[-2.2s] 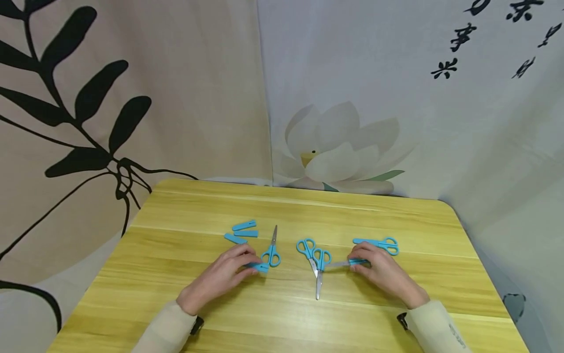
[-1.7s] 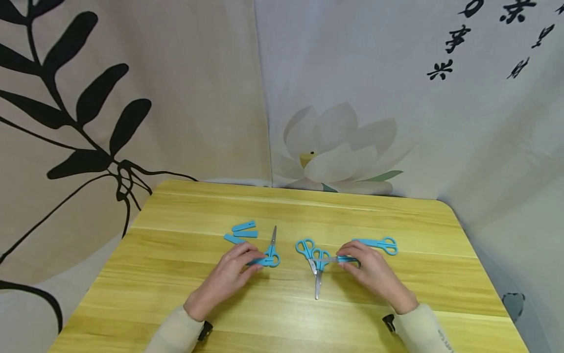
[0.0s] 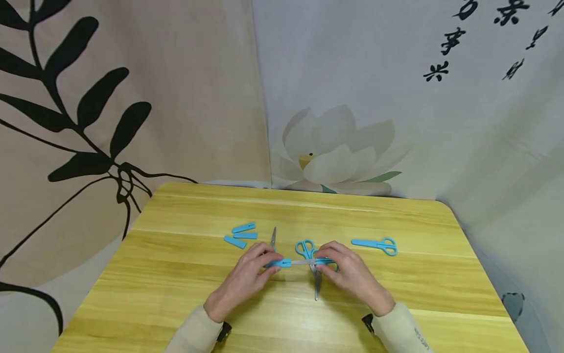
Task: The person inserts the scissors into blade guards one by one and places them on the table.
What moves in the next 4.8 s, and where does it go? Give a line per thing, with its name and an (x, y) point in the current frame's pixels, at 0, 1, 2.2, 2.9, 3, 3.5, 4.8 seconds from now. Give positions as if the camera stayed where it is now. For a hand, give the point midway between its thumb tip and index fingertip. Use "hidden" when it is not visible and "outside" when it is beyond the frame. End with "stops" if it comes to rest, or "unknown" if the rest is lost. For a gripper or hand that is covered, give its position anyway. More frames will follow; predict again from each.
blue-handled scissors: (316, 262) (308, 264) stops
right hand: (310, 263) (302, 265) stops

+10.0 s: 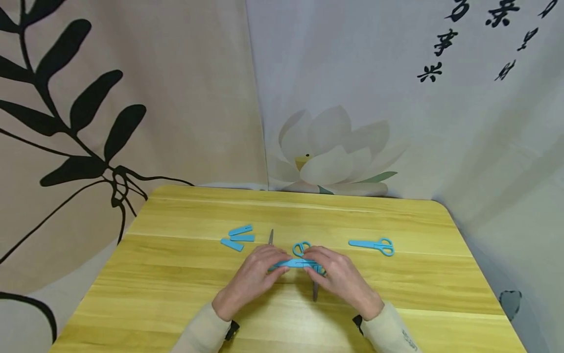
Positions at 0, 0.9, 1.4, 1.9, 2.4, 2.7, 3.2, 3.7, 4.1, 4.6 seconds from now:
blue-handled scissors: (305, 264) (324, 265) (357, 264) (374, 265) stops
blue blade guard: (290, 263) (307, 264) (341, 261) (358, 263) stops
left hand: (285, 265) (285, 261) (269, 258) (263, 259) (261, 260) (262, 262) (260, 263) (250, 262) (237, 253) (233, 251)
right hand: (298, 264) (319, 267) (352, 266) (368, 268) (370, 268) (371, 269) (375, 269) (376, 268) (369, 263) (350, 263)

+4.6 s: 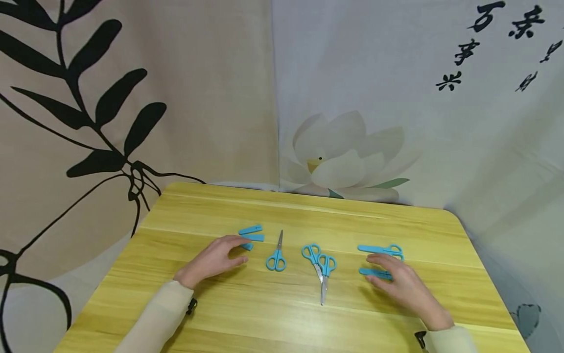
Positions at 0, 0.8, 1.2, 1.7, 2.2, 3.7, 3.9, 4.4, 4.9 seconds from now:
blue blade guard: (246, 246) (243, 253) (242, 253) (244, 255) (239, 264) (252, 265) (256, 266) (267, 265) (277, 266)
left hand: (244, 250) (243, 258) (244, 260) (242, 260) (237, 266) (250, 268) (254, 268) (265, 269) (274, 269)
right hand: (361, 268) (322, 270) (330, 275) (332, 278) (327, 276) (329, 277) (329, 276) (323, 272) (319, 272)

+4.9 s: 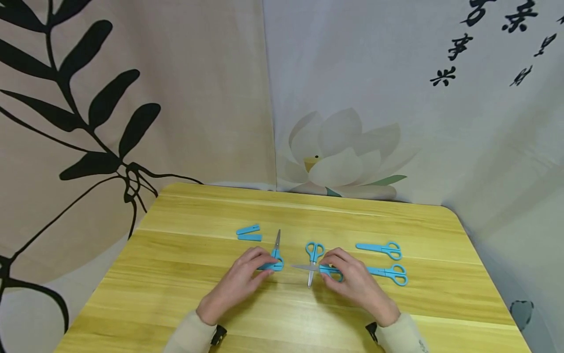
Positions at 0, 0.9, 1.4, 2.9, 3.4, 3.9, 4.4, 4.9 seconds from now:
blue-handled scissors: (320, 269) (315, 269) (313, 269) (308, 265) stops
blue blade guard: (271, 266) (275, 267) (278, 267) (285, 264) stops
left hand: (271, 268) (274, 268) (277, 268) (286, 266) (287, 268) (288, 268) (288, 266) (282, 266)
right hand: (316, 271) (311, 271) (308, 270) (303, 267) stops

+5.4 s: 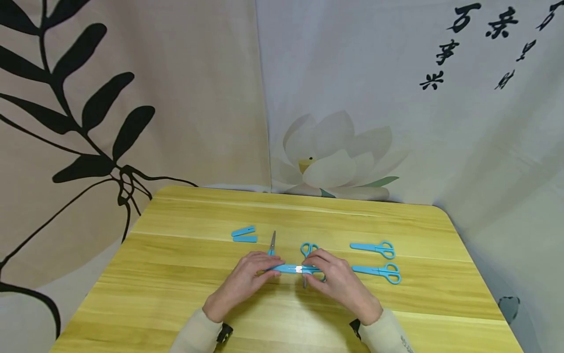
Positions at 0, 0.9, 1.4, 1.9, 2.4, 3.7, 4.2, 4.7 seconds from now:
blue-handled scissors: (303, 270) (302, 269) (302, 268) (301, 268) (302, 267) (309, 271) (336, 269) (366, 278)
blue blade guard: (284, 269) (284, 268) (285, 268) (285, 267) (287, 266) (292, 270) (319, 267) (349, 275)
left hand: (277, 269) (278, 269) (279, 269) (281, 268) (281, 267) (286, 272) (274, 264) (264, 261)
right hand: (297, 271) (296, 271) (295, 270) (295, 270) (295, 269) (305, 272) (331, 271) (360, 279)

